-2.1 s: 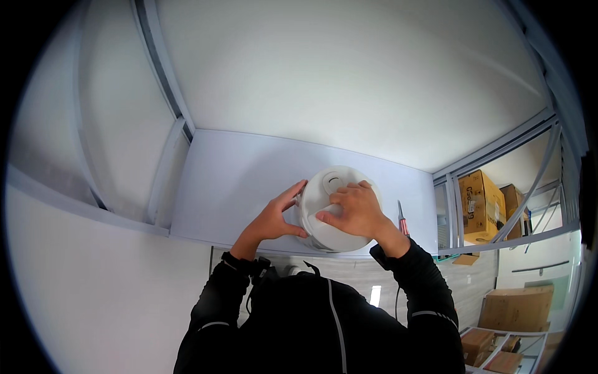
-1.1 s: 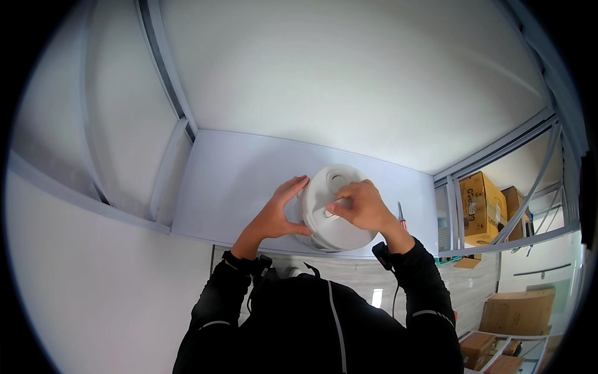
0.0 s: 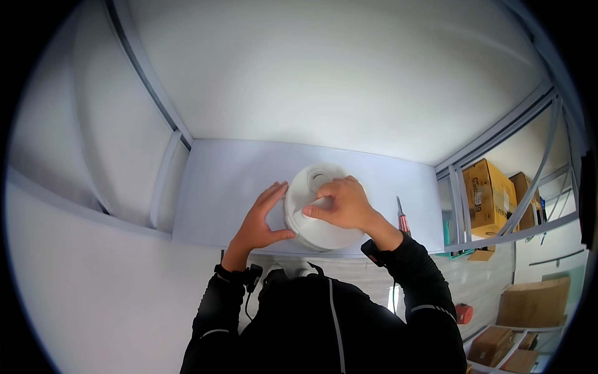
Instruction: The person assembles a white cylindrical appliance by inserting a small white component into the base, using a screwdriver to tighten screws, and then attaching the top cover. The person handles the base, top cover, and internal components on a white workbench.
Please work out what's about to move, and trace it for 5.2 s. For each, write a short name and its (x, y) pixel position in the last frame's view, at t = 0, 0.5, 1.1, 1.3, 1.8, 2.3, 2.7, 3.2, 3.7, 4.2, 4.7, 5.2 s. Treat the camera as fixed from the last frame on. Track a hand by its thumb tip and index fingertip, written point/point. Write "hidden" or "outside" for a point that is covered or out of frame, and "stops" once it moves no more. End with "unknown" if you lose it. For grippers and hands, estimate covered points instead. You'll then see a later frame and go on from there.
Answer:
right hand: (307, 214)/(324, 204) (303, 216)/(320, 206) (304, 216)/(320, 207) (304, 216)/(320, 207) (302, 215)/(321, 205) (303, 217)/(321, 207) (303, 218)/(321, 207) (305, 213)/(320, 207) (306, 212)/(324, 207) (308, 210)/(323, 204) (311, 204)/(323, 199) (313, 197)/(325, 197)

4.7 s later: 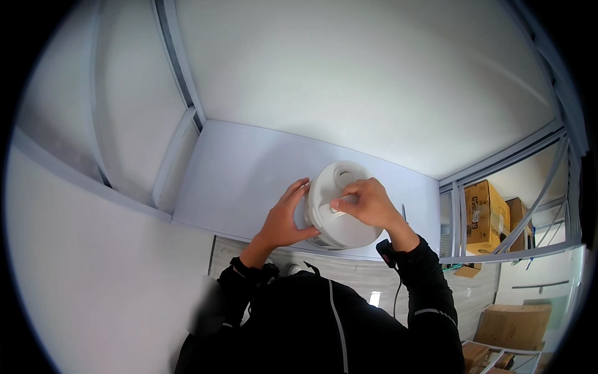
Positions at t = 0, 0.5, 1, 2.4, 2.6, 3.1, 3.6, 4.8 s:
white round top cover: (349, 204) (352, 201) (352, 202) (358, 192) (365, 188) (390, 184) (397, 184) (405, 181)
left hand: (318, 230)/(309, 185) (322, 232)/(314, 182) (326, 236)/(314, 179) (349, 226)/(325, 151) (362, 221)/(337, 144) (389, 215)/(368, 142) (398, 216)/(376, 142) (399, 206)/(400, 163)
right hand: (334, 204)/(345, 200) (338, 198)/(347, 198) (335, 202)/(348, 199) (366, 174)/(367, 174) (382, 173)/(380, 168) (391, 205)/(396, 161) (397, 204)/(402, 161) (405, 213)/(423, 190)

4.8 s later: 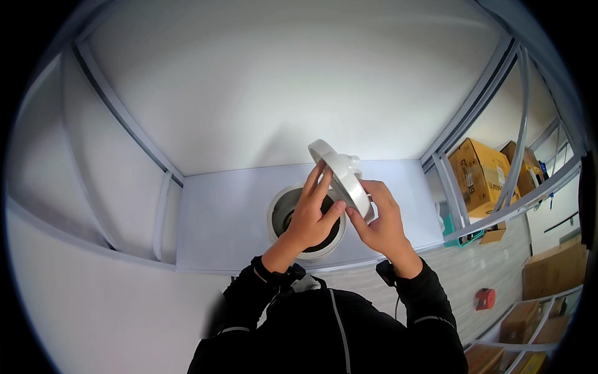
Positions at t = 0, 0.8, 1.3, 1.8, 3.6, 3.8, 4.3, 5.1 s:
white round top cover: (343, 178) (364, 167) (363, 170) (363, 170) (363, 170) (363, 170) (363, 170) (323, 202)
red and black screwdriver: hidden hidden (392, 223) (398, 220) (331, 218) (328, 218) (432, 248) (360, 239)
left hand: (344, 204)/(329, 164) (307, 217)/(304, 201) (367, 254)/(371, 250) (360, 247)/(363, 246) (287, 226)/(296, 222) (287, 225)/(295, 222) (287, 227)/(294, 222) (284, 228)/(266, 206)
right hand: (350, 209)/(360, 180) (369, 204)/(388, 170) (391, 231)/(404, 219) (398, 233)/(408, 221) (320, 223)/(329, 211) (318, 224)/(326, 212) (417, 245)/(435, 235) (345, 237)/(347, 221)

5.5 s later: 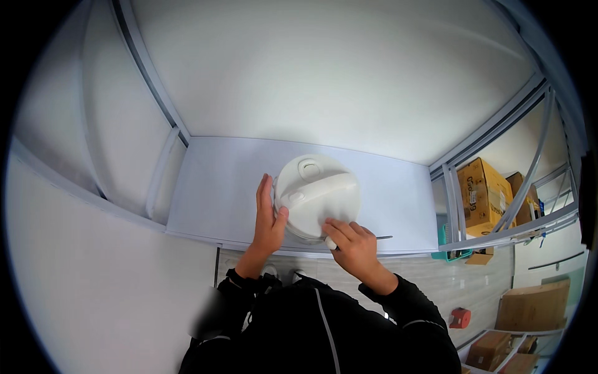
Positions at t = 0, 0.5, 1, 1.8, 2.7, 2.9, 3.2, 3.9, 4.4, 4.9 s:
white round top cover: (318, 195) (317, 197) (316, 197) (315, 197) (308, 194) (316, 187) (331, 194) (369, 211) (371, 201) (350, 169)
red and black screwdriver: (336, 242) (339, 245) (337, 243) (363, 202) (376, 211) (382, 216) (387, 232) (404, 255) (425, 249) (415, 217)
small cream valve cap: hidden hidden hidden hidden (337, 198) (345, 206) (355, 218) (392, 229) (414, 228) (408, 211)
left hand: (285, 207)/(270, 178) (290, 210)/(274, 182) (288, 211)/(273, 185) (301, 208)/(290, 194) (280, 194)/(310, 183) (287, 183)/(328, 196) (302, 192)/(337, 208) (347, 228)/(372, 236) (352, 216)/(372, 225) (337, 183)/(355, 191)
right hand: (337, 244)/(326, 226) (326, 243)/(327, 228) (325, 242)/(324, 226) (346, 198)/(355, 188) (355, 204)/(369, 177) (359, 211)/(365, 195) (368, 222)/(372, 213) (380, 241)/(408, 230) (405, 240)/(428, 227) (405, 212)/(416, 216)

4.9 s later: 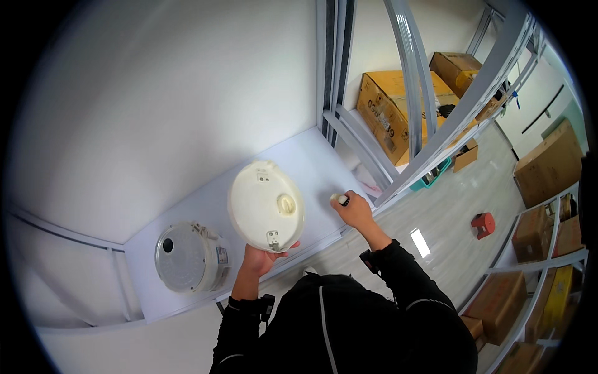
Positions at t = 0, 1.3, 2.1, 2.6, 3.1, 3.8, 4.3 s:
white round top cover: (266, 207) (286, 200) (282, 192) (286, 192) (285, 201) stops
red and black screwdriver: (344, 200) (315, 208) (344, 201) (331, 213) (327, 211) (332, 202) (321, 206)
small cream valve cap: (335, 199) (333, 192) (336, 194) (344, 191) stops
left hand: (264, 227)/(282, 220) (278, 215)/(289, 208) (279, 211)/(292, 208) (281, 209)/(297, 208) (281, 214)/(297, 216) (287, 223)/(278, 214) (311, 230)/(297, 217)
right hand: (333, 203)/(344, 198) (302, 216)/(305, 192) (339, 206)/(345, 190) (326, 218)/(331, 206) (318, 218)/(322, 207) (326, 211)/(321, 190) (318, 214)/(322, 194)

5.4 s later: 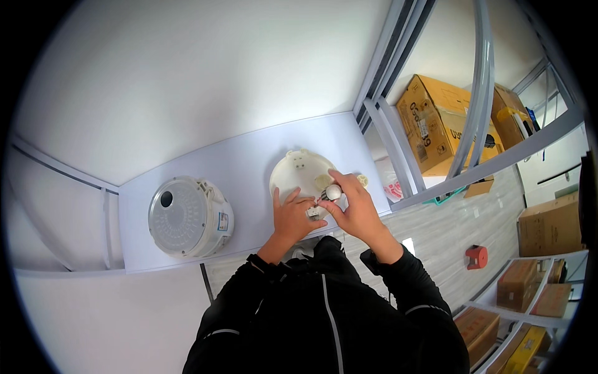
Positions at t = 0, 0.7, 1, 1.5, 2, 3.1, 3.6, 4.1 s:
red and black screwdriver: (327, 195) (326, 199) (330, 196) (328, 199) (333, 198) (329, 192) (334, 187) (395, 183)
left hand: (325, 224)/(315, 207) (326, 224)/(317, 206) (327, 223)/(318, 204) (327, 224)/(318, 204) (329, 224)/(319, 205) (320, 207)/(318, 205) (321, 204)/(318, 203) (346, 207)/(346, 204)
right hand: (326, 203)/(330, 175) (330, 201)/(330, 176) (336, 197)/(333, 179) (329, 203)/(326, 185) (342, 208)/(340, 193) (330, 200)/(329, 175) (335, 194)/(336, 170) (395, 188)/(412, 169)

